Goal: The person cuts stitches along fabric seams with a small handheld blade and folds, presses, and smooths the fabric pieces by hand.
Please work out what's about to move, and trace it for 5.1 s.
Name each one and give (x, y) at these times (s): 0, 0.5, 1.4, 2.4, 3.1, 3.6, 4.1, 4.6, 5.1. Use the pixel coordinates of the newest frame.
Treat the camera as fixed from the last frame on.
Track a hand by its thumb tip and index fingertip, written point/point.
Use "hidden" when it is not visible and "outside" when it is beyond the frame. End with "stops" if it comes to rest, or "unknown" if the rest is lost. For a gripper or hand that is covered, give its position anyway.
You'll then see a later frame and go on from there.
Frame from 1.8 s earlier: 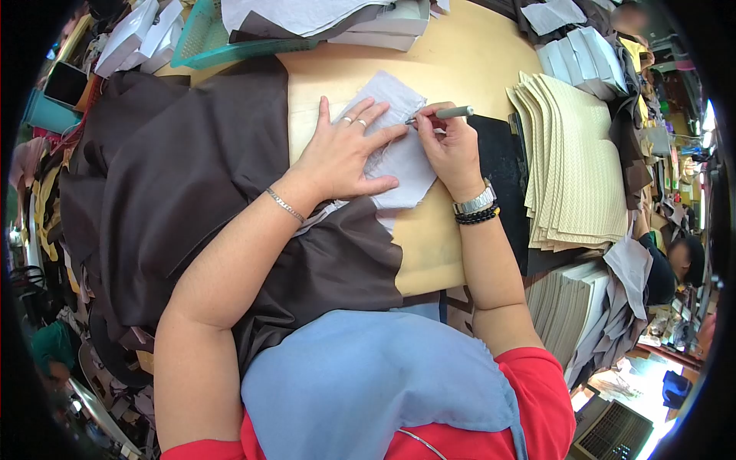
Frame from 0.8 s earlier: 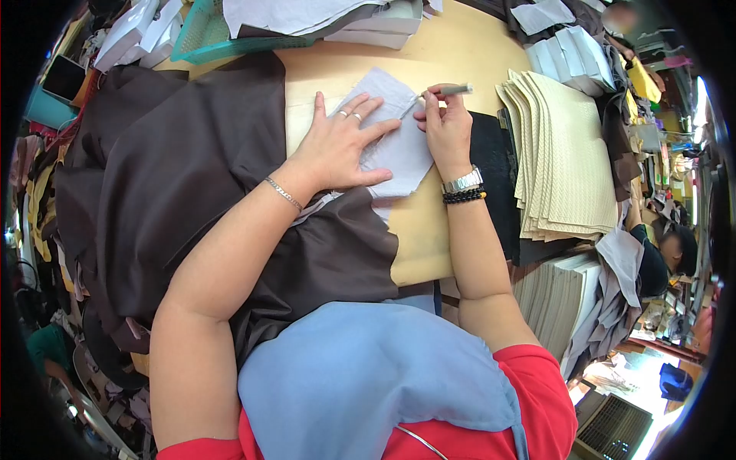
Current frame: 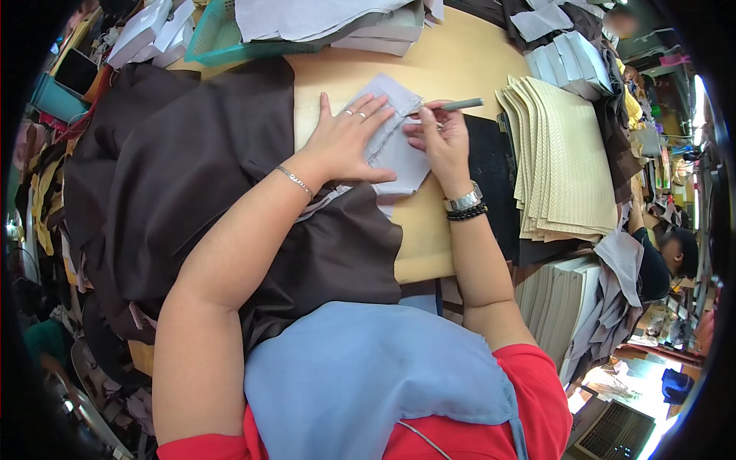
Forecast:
small grey-handled blade: (451, 107) (449, 104) (453, 103) (434, 101) (452, 108) (441, 107) (423, 120) (416, 127) (435, 133)
dark brown cover with sewn-on pale lilac fabric flap: (239, 184) (241, 184) hidden (242, 186) (241, 186) (240, 185) (240, 186) (232, 187) (226, 192)
right hand: (424, 109)/(425, 106) (421, 109)/(421, 108) (425, 107)/(427, 105) (409, 111)/(412, 110) (423, 110)/(424, 110) (411, 115)/(414, 114) (395, 133)/(394, 130) (387, 142)/(390, 138) (403, 141)/(405, 136)

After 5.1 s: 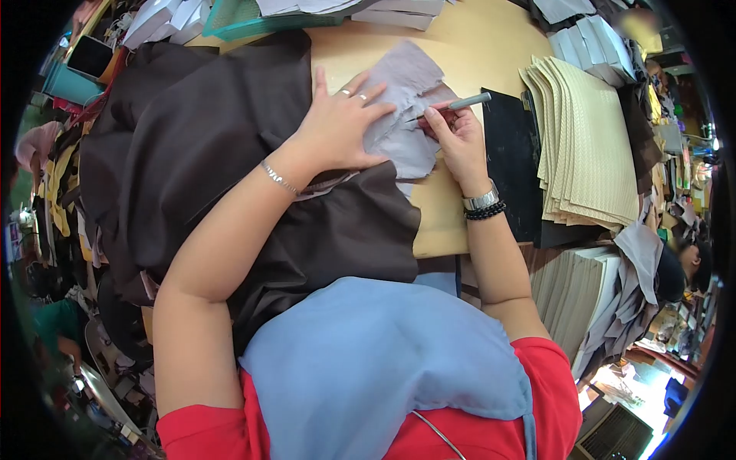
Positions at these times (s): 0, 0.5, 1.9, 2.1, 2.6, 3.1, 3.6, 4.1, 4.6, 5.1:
small grey-handled blade: (458, 105) (437, 112) (423, 138) (433, 152) (433, 141) (432, 140) (422, 142) (420, 143) (513, 122) (513, 127)
right hand: (425, 111)/(427, 108) (404, 122)/(407, 117) (388, 151)/(386, 149) (397, 159)/(400, 157) (398, 147)/(400, 144) (397, 147)/(399, 147) (389, 153)/(393, 151) (388, 155)/(390, 154) (505, 135)/(514, 121) (426, 110)/(431, 99)

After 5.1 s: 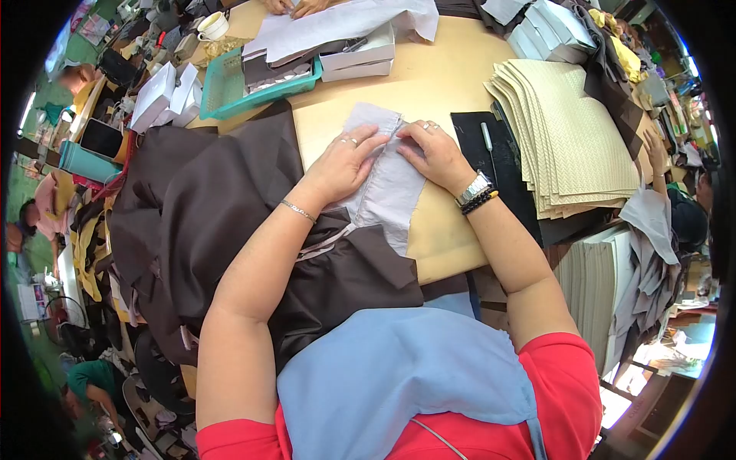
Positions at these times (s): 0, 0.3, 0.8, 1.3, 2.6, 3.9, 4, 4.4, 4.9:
dark brown cover with sewn-on pale lilac fabric flap: (246, 216) (247, 217) (245, 218) (247, 217) (242, 213) (248, 197) (249, 197) (249, 201) (248, 205)
left hand: (367, 159)/(383, 135) (367, 160)/(382, 140) (367, 159)/(381, 141) (367, 159)/(380, 141) (386, 125)/(379, 108) (399, 115)/(396, 109) (397, 116)/(394, 109) (397, 126)/(398, 120) (398, 145)/(396, 137)
right hand: (402, 149)/(404, 138) (402, 150)/(395, 136) (401, 149)/(396, 137) (402, 146)/(401, 123) (405, 125)/(408, 119) (406, 115)/(410, 110) (404, 114)/(410, 110) (407, 121)/(412, 114) (417, 128)/(414, 124)

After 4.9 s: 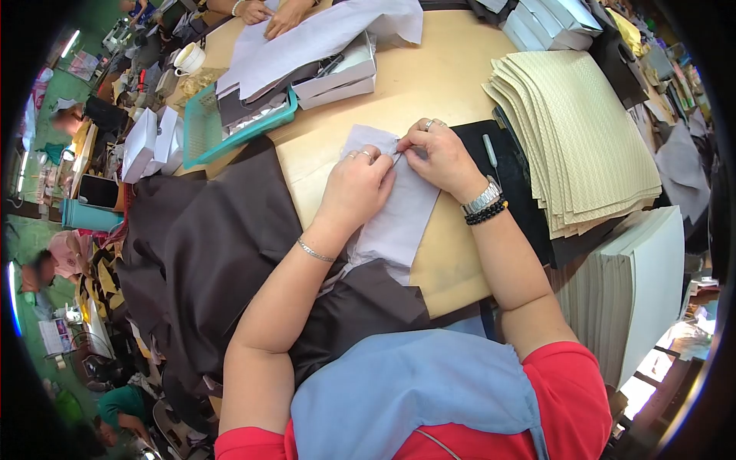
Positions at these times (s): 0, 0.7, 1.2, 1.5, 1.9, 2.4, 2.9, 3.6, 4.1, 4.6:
left hand: (391, 174)/(387, 166) (387, 204)/(384, 187) (385, 216)/(379, 202) (374, 209)/(370, 197) (365, 199)/(365, 186) (362, 211)/(365, 191) (351, 237)/(361, 208) (353, 239)/(361, 208) (356, 238)/(361, 208) (351, 251)/(361, 211)
right hand: (410, 152)/(406, 148) (410, 169)/(397, 164) (406, 176)/(391, 169) (410, 180)/(390, 175) (410, 183)/(386, 185) (407, 199)/(383, 200) (410, 207)/(382, 205) (389, 216)/(379, 214) (390, 230)/(376, 225) (388, 240)/(371, 236)

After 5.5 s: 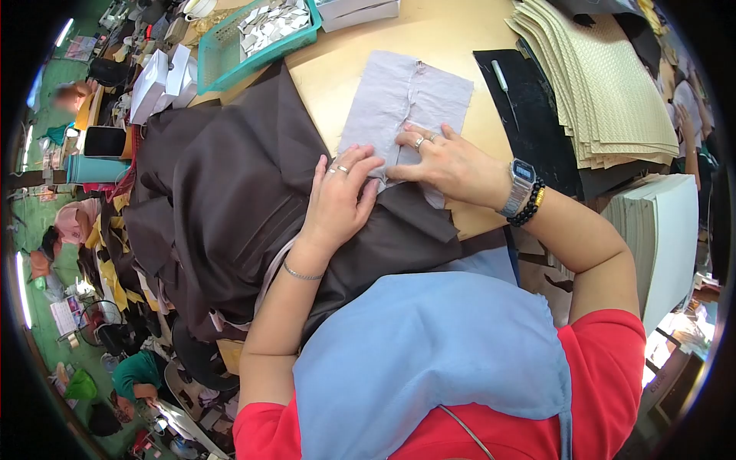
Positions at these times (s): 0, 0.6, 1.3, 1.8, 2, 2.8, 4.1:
left hand: (373, 181)/(378, 161) (373, 186)/(377, 180) (375, 188)/(389, 173) (398, 171)/(400, 150) (399, 172)/(402, 142) (402, 175)/(399, 145) (404, 201)/(398, 169)
right hand: (422, 175)/(394, 168) (423, 178)/(393, 171) (427, 162)/(405, 143) (428, 136)/(408, 117) (428, 130)/(409, 110) (425, 105)/(414, 77) (418, 130)/(406, 118)

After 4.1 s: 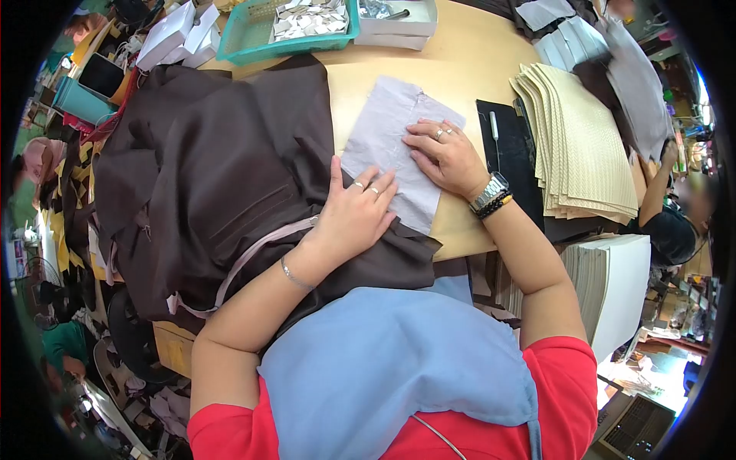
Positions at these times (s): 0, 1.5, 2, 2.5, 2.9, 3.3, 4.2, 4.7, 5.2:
dark brown cover with sewn-on pale lilac fabric flap: (239, 176) (254, 184) (257, 191) (255, 192) (258, 201) (254, 193) (259, 183) (237, 193) (350, 220)
left hand: (390, 216)/(391, 186) (386, 232)/(385, 202) (379, 237)/(384, 210) (373, 238)/(384, 214) (418, 241)/(411, 208) (418, 179)/(414, 162) (333, 151)/(334, 135) (322, 125)/(325, 102) outside/(446, 13)
right hand: (416, 155)/(409, 142) (429, 111)/(440, 88) (395, 222)/(387, 201) (406, 190)/(402, 166) (430, 124)/(440, 96) (500, 114)/(498, 96) (402, 137)/(391, 128) (422, 131)/(421, 113) (480, 433)/(520, 434)

